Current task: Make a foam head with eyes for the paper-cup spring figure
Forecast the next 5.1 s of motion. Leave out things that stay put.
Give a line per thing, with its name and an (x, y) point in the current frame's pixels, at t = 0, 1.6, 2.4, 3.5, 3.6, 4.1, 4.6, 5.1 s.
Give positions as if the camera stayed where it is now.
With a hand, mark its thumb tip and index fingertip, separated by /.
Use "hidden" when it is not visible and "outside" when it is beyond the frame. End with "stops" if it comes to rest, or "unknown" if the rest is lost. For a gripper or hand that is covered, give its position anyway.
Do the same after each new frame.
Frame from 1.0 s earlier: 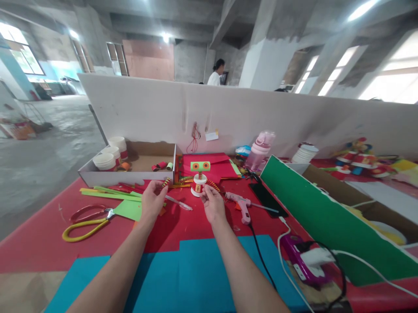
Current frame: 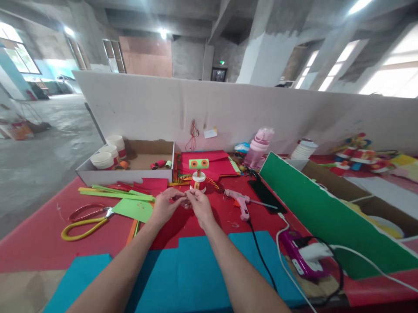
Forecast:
yellow-green paper spring: hidden hidden hidden (179, 189) (179, 192) (188, 189) (182, 193) (182, 192)

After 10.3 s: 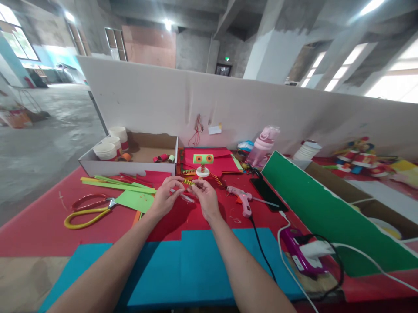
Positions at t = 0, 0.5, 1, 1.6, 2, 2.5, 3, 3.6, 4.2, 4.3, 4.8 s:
yellow-green paper spring: (189, 182) (189, 181) (184, 185) (184, 189) (186, 187) (185, 191) (184, 191) (186, 191) (185, 189) stops
left hand: (182, 188)/(183, 191) (171, 179)/(170, 170) (181, 188)/(182, 184) (182, 192)/(183, 191) (184, 191)/(185, 187) (184, 192)/(184, 193) (185, 192)/(185, 193) (187, 192)/(188, 186) stops
right hand: (192, 186)/(194, 182) (193, 185)/(195, 180) (189, 188)/(191, 181) (183, 191)/(183, 189) (188, 189)/(187, 186) (186, 191)/(187, 191) (185, 191)/(187, 191) (188, 189)/(188, 187) (191, 186)/(189, 188) (190, 188)/(189, 189) (196, 181)/(192, 185)

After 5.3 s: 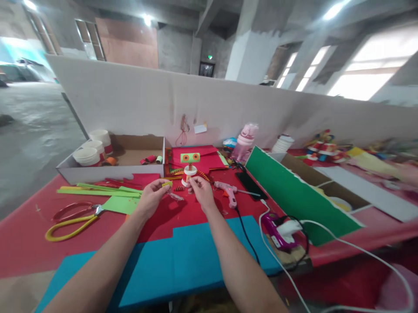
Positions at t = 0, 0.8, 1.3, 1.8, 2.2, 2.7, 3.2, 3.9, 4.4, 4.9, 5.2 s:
pink hot glue gun: (229, 190) (228, 190) (223, 189) (197, 191) stops
left hand: (171, 186)/(170, 184) (163, 183)/(164, 183) (163, 184)/(163, 185) (166, 188)/(168, 186) (168, 189)/(169, 185) stops
right hand: (192, 179)/(190, 183) (232, 199)/(234, 195) (222, 193)/(221, 201) (199, 198)/(192, 200) (198, 199)/(195, 204) (198, 199)/(196, 201) (198, 199)/(196, 202) (198, 199)/(197, 204) stops

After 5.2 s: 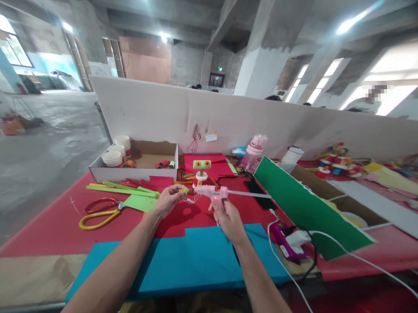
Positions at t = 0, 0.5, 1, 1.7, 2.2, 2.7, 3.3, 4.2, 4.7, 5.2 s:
pink hot glue gun: (214, 194) (219, 195) (233, 191) (252, 185) stops
yellow-green paper spring: (184, 190) (183, 189) (178, 185) (189, 154) (203, 154) (204, 156) stops
left hand: (185, 192)/(185, 189) (183, 191)/(185, 188) (178, 187)/(180, 184) (189, 156)/(187, 154) (202, 157)/(204, 157) (202, 158)/(204, 159) (202, 160)/(204, 160) (207, 159)/(208, 154) (206, 159)/(207, 159) (205, 160)/(206, 161)

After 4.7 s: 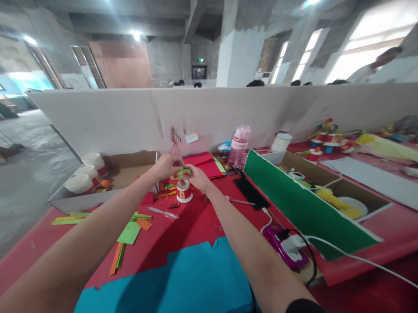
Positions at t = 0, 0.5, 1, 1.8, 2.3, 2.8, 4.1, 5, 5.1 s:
left hand: (181, 168)/(182, 168) (180, 169)/(183, 169) (180, 169)/(183, 170) (179, 169)/(183, 169) (175, 166)/(180, 162) (165, 203)/(168, 196) (157, 155)/(156, 148) (180, 169)/(179, 167) (180, 170)/(180, 168)
right hand: (180, 176)/(181, 168) (180, 176)/(180, 169) (181, 176)/(181, 169) (180, 177)/(181, 168) (180, 178)/(182, 167) (203, 188)/(198, 189) unknown

